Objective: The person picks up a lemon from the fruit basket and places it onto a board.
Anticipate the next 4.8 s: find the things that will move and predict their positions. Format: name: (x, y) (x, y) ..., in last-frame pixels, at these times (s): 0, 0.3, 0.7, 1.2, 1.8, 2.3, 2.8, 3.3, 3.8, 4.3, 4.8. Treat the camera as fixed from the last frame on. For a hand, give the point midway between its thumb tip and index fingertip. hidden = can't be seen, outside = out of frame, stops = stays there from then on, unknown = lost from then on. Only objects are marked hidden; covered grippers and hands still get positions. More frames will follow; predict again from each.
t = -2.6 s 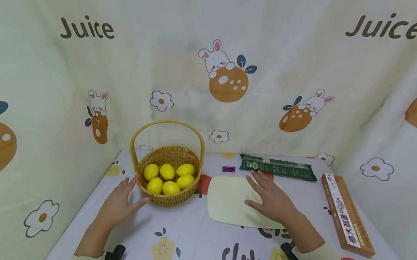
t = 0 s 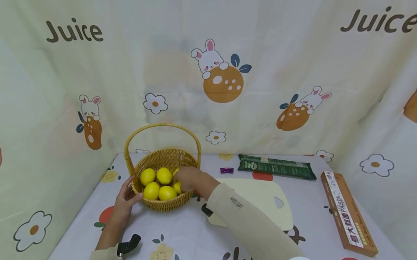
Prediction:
yellow lemon: (178, 187) (178, 187) (178, 184) (183, 178) (205, 177) (216, 179) (220, 182) (220, 185) stops
right hand: (187, 184) (187, 181) (187, 180) (192, 176) (212, 176) (223, 178) (227, 181) (227, 182) (228, 184) (228, 182) (216, 178)

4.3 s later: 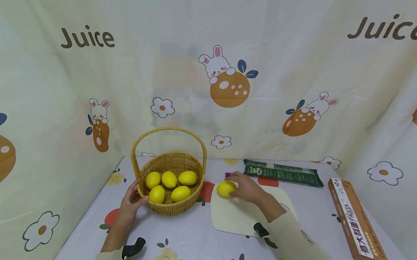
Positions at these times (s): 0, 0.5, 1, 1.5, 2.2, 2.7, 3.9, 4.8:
yellow lemon: (180, 194) (180, 194) (180, 194) (178, 195) (177, 194) (179, 189) (216, 177) (245, 183)
right hand: (233, 186) (222, 183) (199, 183) (187, 187) (184, 192) (186, 188) (221, 175) (249, 181)

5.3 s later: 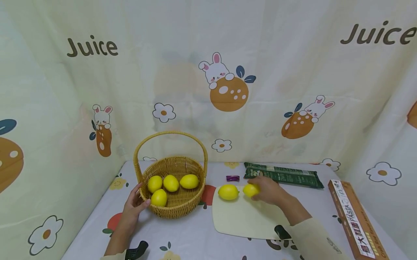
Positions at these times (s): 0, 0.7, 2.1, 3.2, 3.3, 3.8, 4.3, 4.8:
yellow lemon: (159, 198) (159, 198) (159, 198) (158, 199) (157, 199) (156, 197) (160, 196) (181, 185)
right hand: (255, 188) (256, 191) (222, 181) (167, 188) (167, 191) (162, 194) (168, 194) (188, 184)

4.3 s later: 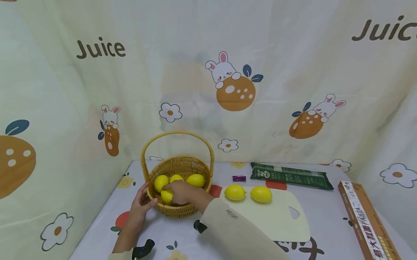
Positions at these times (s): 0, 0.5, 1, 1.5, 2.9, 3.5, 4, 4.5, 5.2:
yellow lemon: (167, 196) (187, 185) (222, 181) (254, 181) (288, 198) stops
right hand: (174, 193) (194, 184) (228, 179) (260, 179) (294, 198) (293, 197) (285, 189) (245, 180) (208, 179)

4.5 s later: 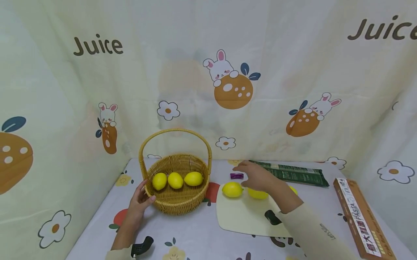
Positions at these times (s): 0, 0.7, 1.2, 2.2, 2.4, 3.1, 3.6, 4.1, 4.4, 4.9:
yellow lemon: (194, 178) (194, 178) (190, 179) (187, 183) (186, 180) (190, 177) (207, 182) (218, 192) (222, 201) (229, 210)
right hand: (243, 177) (206, 177) (197, 179) (195, 180) (194, 177) (196, 174) (212, 180) (223, 190) (227, 199) (233, 207)

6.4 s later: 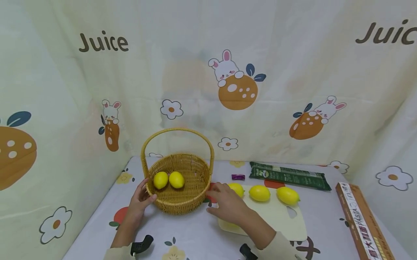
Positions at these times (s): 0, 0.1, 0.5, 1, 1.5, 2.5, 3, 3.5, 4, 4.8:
yellow lemon: (177, 180) (177, 180) (177, 180) (175, 179) (174, 180) (175, 189) (178, 187) (189, 183) (200, 185) (239, 195)
right hand: (213, 199) (208, 197) (191, 186) (184, 184) (181, 185) (183, 185) (185, 185) (194, 181) (205, 184) (241, 192)

